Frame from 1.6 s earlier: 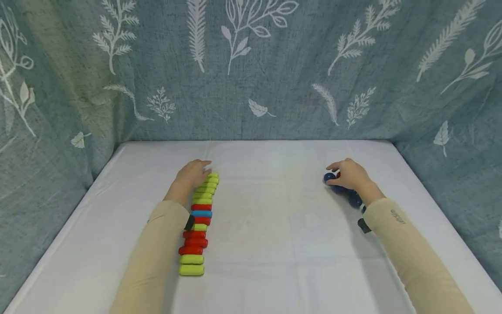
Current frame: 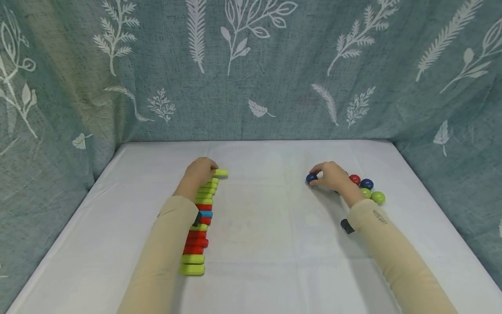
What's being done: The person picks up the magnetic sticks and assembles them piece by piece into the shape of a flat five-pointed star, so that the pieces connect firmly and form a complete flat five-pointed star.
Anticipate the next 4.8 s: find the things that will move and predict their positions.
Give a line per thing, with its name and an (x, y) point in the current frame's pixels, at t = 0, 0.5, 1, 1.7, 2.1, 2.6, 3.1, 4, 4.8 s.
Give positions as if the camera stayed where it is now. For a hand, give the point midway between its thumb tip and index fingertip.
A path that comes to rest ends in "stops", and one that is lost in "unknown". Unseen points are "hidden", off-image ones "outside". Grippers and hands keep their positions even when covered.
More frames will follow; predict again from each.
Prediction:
lime green magnetic stick: (220, 173) (240, 176) (254, 185) (265, 188) (265, 188) (266, 192) (270, 195) (279, 197) (280, 196)
lime green magnetic stick: (213, 181) (213, 181) (213, 181) (213, 181) (213, 181) (213, 181) (212, 181) (210, 181) (223, 175)
dark blue magnetic ball: (311, 179) (304, 182) (288, 185) (278, 186) (277, 186) stops
left hand: (208, 169) (227, 174) (241, 183) (250, 186) (251, 187) (252, 192) (216, 174) (198, 178) (212, 173)
right hand: (299, 177) (291, 180) (277, 183) (266, 184) (266, 183) (265, 180) stops

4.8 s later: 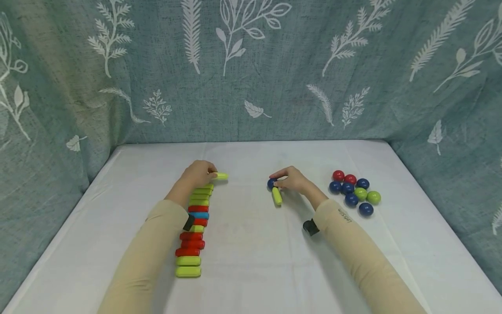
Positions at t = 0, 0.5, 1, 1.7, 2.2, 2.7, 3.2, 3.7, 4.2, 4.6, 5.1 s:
lime green magnetic stick: (277, 196) (274, 195) (274, 195) (275, 195) (275, 191) (276, 191) (277, 190) (275, 188) (269, 184) stops
lime green magnetic stick: (220, 176) (247, 182) (257, 184) (258, 185) (257, 187) (258, 189) (255, 195) (255, 197) stops
dark blue magnetic ball: (272, 183) (269, 182) (269, 182) (268, 182) (265, 181) (263, 182) (263, 183) (262, 183) (255, 183) stops
dark blue magnetic ball: (336, 187) (336, 187) (336, 187) (336, 187) (336, 187) (336, 187) (336, 187) (334, 186) (331, 186) (324, 185) (302, 183)
left hand: (208, 174) (235, 180) (244, 183) (250, 181) (251, 179) (251, 182) (253, 182) (252, 180) (247, 180) stops
right hand: (262, 180) (259, 180) (259, 179) (259, 179) (270, 174) (293, 174) (314, 176) (318, 181) (319, 184) (312, 184) (292, 181)

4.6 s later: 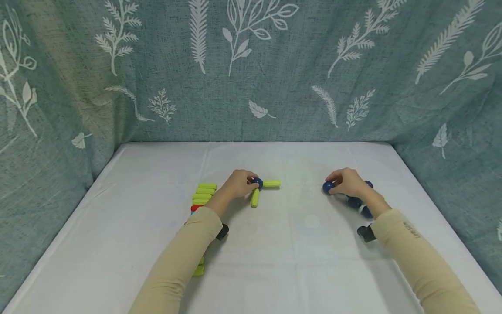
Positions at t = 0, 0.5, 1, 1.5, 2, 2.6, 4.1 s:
lime green magnetic stick: (271, 184) (271, 184) (271, 184) (269, 183) (266, 183) (260, 187) (259, 193)
lime green magnetic stick: (255, 198) (254, 198) (254, 198) (254, 198) (254, 200) (265, 208) (274, 210)
dark blue magnetic ball: (257, 183) (257, 183) (257, 183) (255, 184) (252, 186) (252, 198) (258, 207)
dark blue magnetic ball: (328, 187) (306, 184) (289, 182) (283, 182) (280, 180) (267, 177) (259, 181)
left hand: (249, 180) (249, 180) (249, 180) (246, 181) (245, 184) (244, 196) (197, 180)
right hand: (315, 185) (295, 182) (280, 180) (273, 180) (275, 177) (273, 190) (267, 208)

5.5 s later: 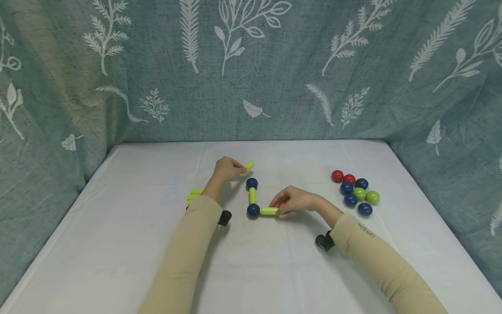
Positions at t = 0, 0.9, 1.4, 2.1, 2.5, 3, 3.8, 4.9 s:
lime green magnetic stick: (253, 196) (252, 199) (255, 201) (255, 203) (255, 203) (255, 203) (255, 207) (256, 214)
lime green magnetic stick: (269, 211) (272, 210) (279, 206) (280, 206) (280, 205) (280, 205) (280, 211) (281, 223)
lime green magnetic stick: (248, 167) (256, 176) (250, 179) (245, 181) (245, 180) (245, 180) (247, 182) (254, 188)
dark blue magnetic ball: (253, 210) (256, 213) (265, 212) (267, 214) (267, 213) (267, 213) (266, 218) (265, 228)
dark blue magnetic ball: (252, 184) (248, 187) (247, 189) (246, 193) (245, 192) (245, 193) (246, 195) (249, 200)
red magnetic ball: (337, 176) (337, 176) (337, 176) (337, 176) (337, 176) (336, 175) (315, 172) (262, 177)
left hand: (235, 169) (243, 178) (240, 184) (236, 188) (236, 188) (236, 188) (237, 190) (241, 196)
right hand: (263, 209) (265, 207) (271, 202) (293, 174) (322, 164) (324, 171) (303, 169) (253, 174)

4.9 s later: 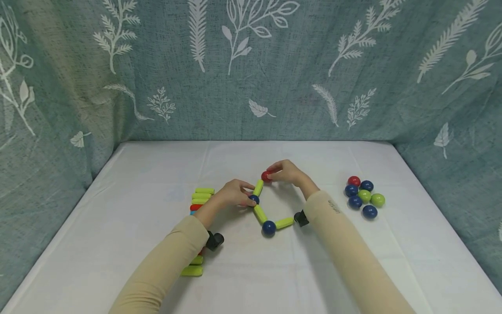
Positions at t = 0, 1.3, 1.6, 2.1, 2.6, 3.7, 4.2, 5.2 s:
lime green magnetic stick: (260, 214) (263, 214) (265, 214) (270, 208) stops
lime green magnetic stick: (285, 223) (288, 220) (289, 214) (288, 200) (289, 196) stops
lime green magnetic stick: (259, 188) (257, 188) (253, 190) hidden hidden (248, 195) stops
lime green magnetic stick: (206, 190) (206, 190) (206, 190) (206, 190) (206, 190) (206, 190) (206, 184) (250, 170)
dark blue magnetic ball: (269, 228) (273, 227) (278, 223) (286, 210) stops
red magnetic ball: (267, 176) (259, 178) (252, 178) (239, 183) stops
left hand: (246, 195) (246, 199) (245, 201) (246, 202) (247, 203) (200, 183) (194, 182) (237, 173)
right hand: (258, 173) (266, 179) (273, 187) (277, 201) (276, 208) (277, 205) stops

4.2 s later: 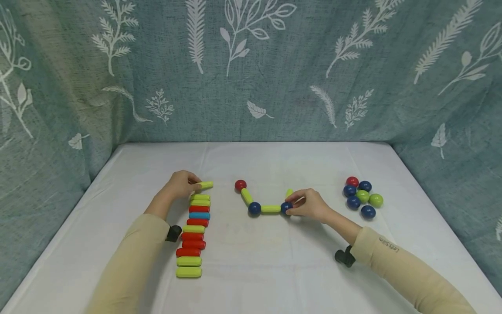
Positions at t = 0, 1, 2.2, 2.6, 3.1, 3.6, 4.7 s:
lime green magnetic stick: (205, 185) (249, 171) (253, 177) stops
red magnetic ball: (352, 181) (352, 181) (352, 181) (352, 181) (352, 181) (352, 181) (335, 170)
left hand: (193, 184) (236, 174) (241, 181) stops
right hand: (276, 206) (277, 205) (286, 195) (316, 173) (341, 167) (340, 174) (323, 167)

